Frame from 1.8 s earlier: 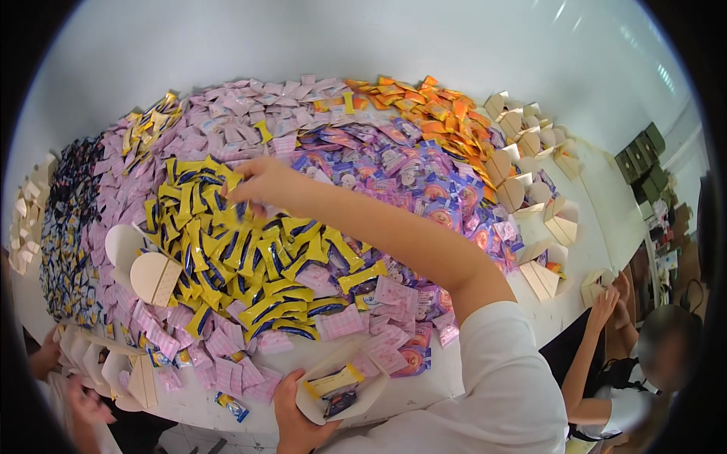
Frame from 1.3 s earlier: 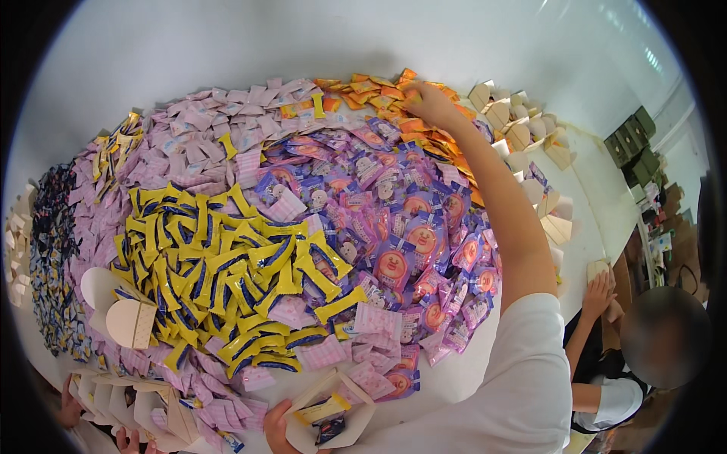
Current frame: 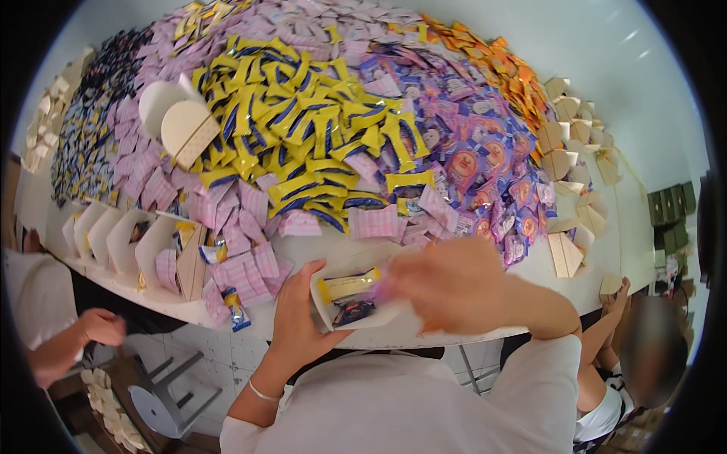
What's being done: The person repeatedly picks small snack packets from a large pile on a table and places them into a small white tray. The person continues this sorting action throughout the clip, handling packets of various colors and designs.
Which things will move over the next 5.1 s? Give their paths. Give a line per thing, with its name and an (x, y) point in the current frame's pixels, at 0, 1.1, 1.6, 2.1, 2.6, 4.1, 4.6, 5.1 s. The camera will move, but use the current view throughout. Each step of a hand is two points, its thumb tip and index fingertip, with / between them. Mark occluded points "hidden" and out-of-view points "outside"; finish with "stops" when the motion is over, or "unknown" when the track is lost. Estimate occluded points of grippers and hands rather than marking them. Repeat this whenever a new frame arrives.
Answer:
cream paper gift box: (354, 297) (467, 312) (569, 285) (570, 278) stops
cream paper gift box: (177, 259) (177, 259) (173, 259) (157, 280) (375, 302) hidden (362, 297) (351, 290)
handful of assorted snack packets: (386, 284) (477, 302) (577, 283) hidden hidden hidden hidden hidden
handful of assorted snack packets: hidden hidden hidden hidden hidden (506, 51) (482, 48) (340, 283)
left hand: (352, 324)/(316, 262) (368, 387)/(336, 364) (190, 283)/(130, 277) (177, 317)/(106, 323) (353, 343)/(339, 287) unknown
right hand: (408, 302)/(381, 291) (497, 348)/(500, 341) (577, 283)/(585, 276) (411, 81)/(407, 68) (353, 35)/(354, 25) (492, 49)/(500, 52) (478, 50)/(484, 55) (372, 316)/(344, 282)

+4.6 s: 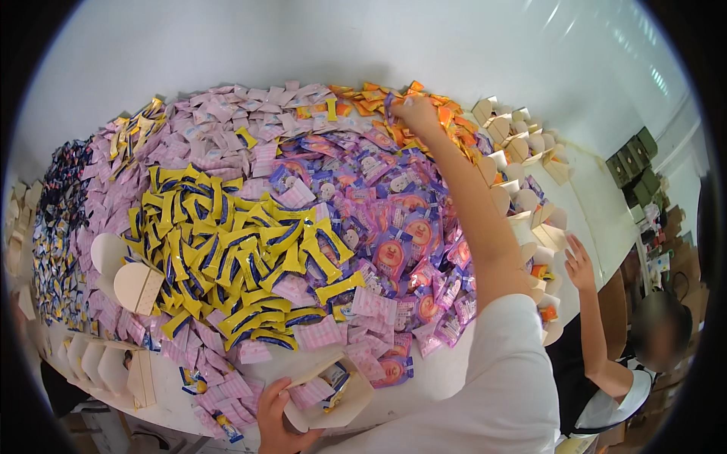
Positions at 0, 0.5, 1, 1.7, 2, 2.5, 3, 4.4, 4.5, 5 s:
cream paper gift box: (327, 394) (315, 391) (324, 390) (432, 393) (507, 323) (534, 272) stops
handful of assorted snack packets: (393, 107) (300, 393) (309, 398) (432, 395) (509, 321) hidden hidden hidden hidden hidden
left hand: (320, 418)/(294, 393) (329, 417)/(285, 376) (331, 417)/(292, 384) (374, 450)/(349, 427) outside unknown
right hand: (389, 111)/(397, 113) (337, 412)/(302, 394) (350, 409)/(333, 400) (468, 414)/(473, 415) (516, 348)/(524, 346) (543, 261)/(550, 244) (269, 410)/(225, 389) (284, 296)/(278, 282) (279, 225)/(277, 217) (218, 143)/(222, 132)

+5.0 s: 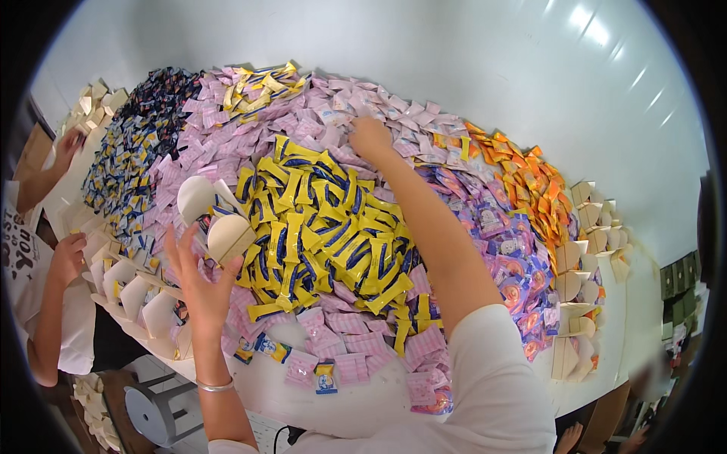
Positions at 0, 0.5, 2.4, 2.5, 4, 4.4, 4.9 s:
cream paper gift box: (216, 221) (293, 373) (378, 401) (378, 403) (549, 405) hidden hidden
cream paper gift box: (168, 323) (168, 323) (168, 323) (168, 323) (177, 312) (237, 383) (400, 396)
handful of assorted snack packets: (350, 127) (386, 215) (451, 388) (428, 411) hidden hidden hidden
left hand: (234, 255)/(195, 229) (261, 404)/(263, 407) (367, 419)/(339, 378) (367, 420)/(339, 377) (192, 335)/(149, 320) (255, 415)/(194, 378) (372, 420)/(380, 389)
right hand: (351, 132)/(357, 123) (377, 232)/(381, 214) (445, 387)/(438, 359) (431, 406)/(417, 387) (548, 368)/(560, 358) (391, 170)/(388, 155) (363, 104)/(362, 97)

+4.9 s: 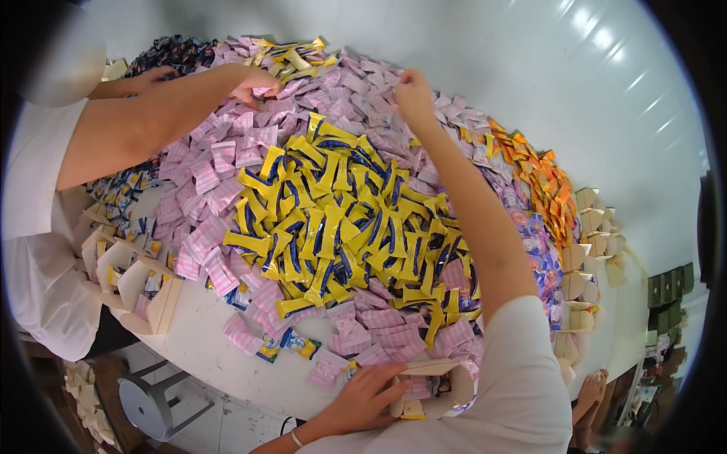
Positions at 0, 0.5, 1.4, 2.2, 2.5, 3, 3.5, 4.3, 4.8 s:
cream paper gift box: (429, 388) (434, 389) (460, 378) (450, 385) (443, 394) (417, 423) (424, 423) (430, 416) (497, 440)
handful of assorted snack packets: (400, 82) (351, 165) (524, 162) (481, 185) (533, 224) (409, 410) (403, 402) (408, 402) (443, 427)
left hand: (396, 413)/(409, 382) (391, 410)/(405, 383) (389, 407)/(393, 382) (383, 409)/(394, 384) (387, 404)/(393, 380) (397, 421)/(392, 389) (401, 420)/(402, 393) (397, 418)/(395, 380) (422, 442)/(437, 417)
right hand: (395, 90)/(394, 84) (345, 174)/(358, 163) (521, 168)/(522, 164) (482, 195)/(484, 176) (541, 240)/(535, 207) (415, 422)/(400, 399) (409, 420)/(411, 403) (433, 417)/(431, 408) (470, 451)/(477, 453)

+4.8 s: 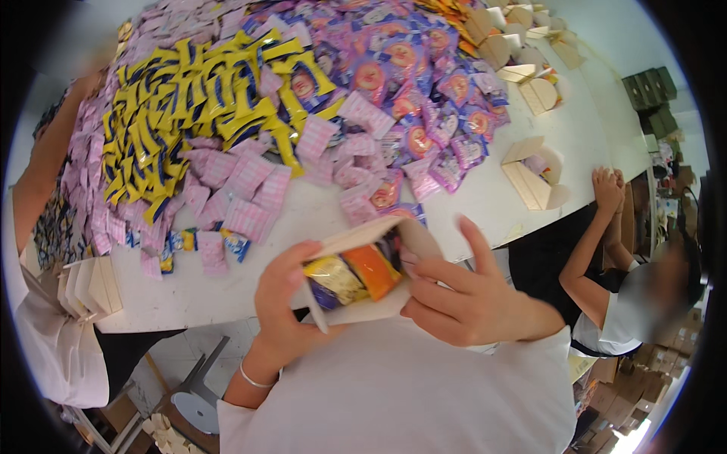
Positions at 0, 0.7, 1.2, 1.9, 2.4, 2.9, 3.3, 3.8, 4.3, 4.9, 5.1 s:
cream paper gift box: (363, 272) (539, 156) hidden hidden hidden hidden hidden hidden hidden hidden hidden
cream paper gift box: (97, 287) (97, 287) (107, 301) (148, 304) (321, 225) (306, 225) (308, 234) (305, 233) (306, 220) (312, 255) (308, 262)
handful of assorted snack packets: hidden hidden hidden outside (183, 54) outside outside outside outside (279, 259) (284, 274)
left hand: (358, 308)/(311, 261) (163, 286)/(124, 303) (131, 315)/(97, 325) (175, 328)/(122, 328) (305, 269)/(294, 231) (304, 270)/(260, 230) (305, 274)/(258, 228) (297, 267)/(251, 236) (303, 259)/(253, 225) (319, 288)/(279, 253) (321, 285)/(281, 243)
right hand: (421, 305)/(433, 306) (546, 168)/(554, 160) (359, 46)/(340, 24) (234, 0)/outside (198, 66)/(188, 61) outside outside outside outside (324, 269)/(306, 232) (306, 294)/(271, 250)

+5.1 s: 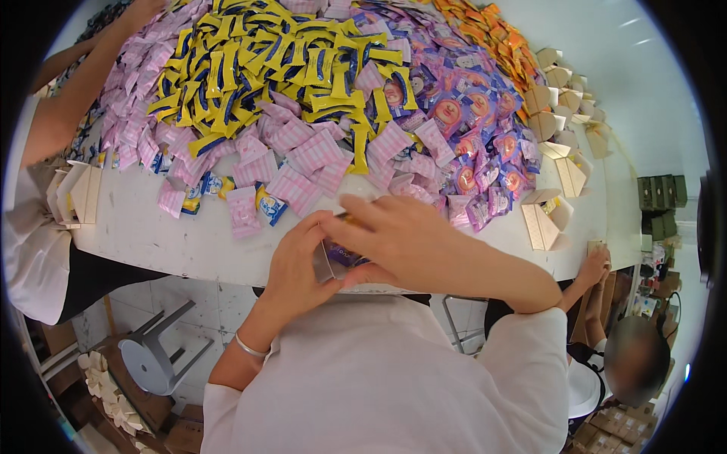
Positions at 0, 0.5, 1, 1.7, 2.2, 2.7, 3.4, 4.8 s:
cream paper gift box: (346, 250) (360, 242) (529, 256) (531, 215) hidden hidden hidden hidden
cream paper gift box: (78, 194) (78, 194) (78, 194) (86, 201) (90, 212) (328, 215) (364, 237) (362, 246)
handful of assorted snack packets: (344, 250) (355, 241) (538, 246) hidden hidden hidden hidden hidden
handful of assorted snack packets: hidden hidden hidden hidden outside (310, 29) (480, 25) (369, 235)
left hand: (344, 276)/(330, 224) (347, 278)/(333, 229) (205, 233)/(155, 214) (100, 221)/(68, 224) (102, 231)/(72, 227) (322, 271)/(285, 202) (345, 278)/(325, 213) (356, 283)/(330, 214)
right hand: (355, 275)/(341, 224) (380, 278)/(371, 244) (533, 262)/(533, 252) (489, 120)/(492, 97) (306, 5)/outside (303, 37)/(306, 24) (473, 30)/(469, 20) (401, 240)/(388, 207)

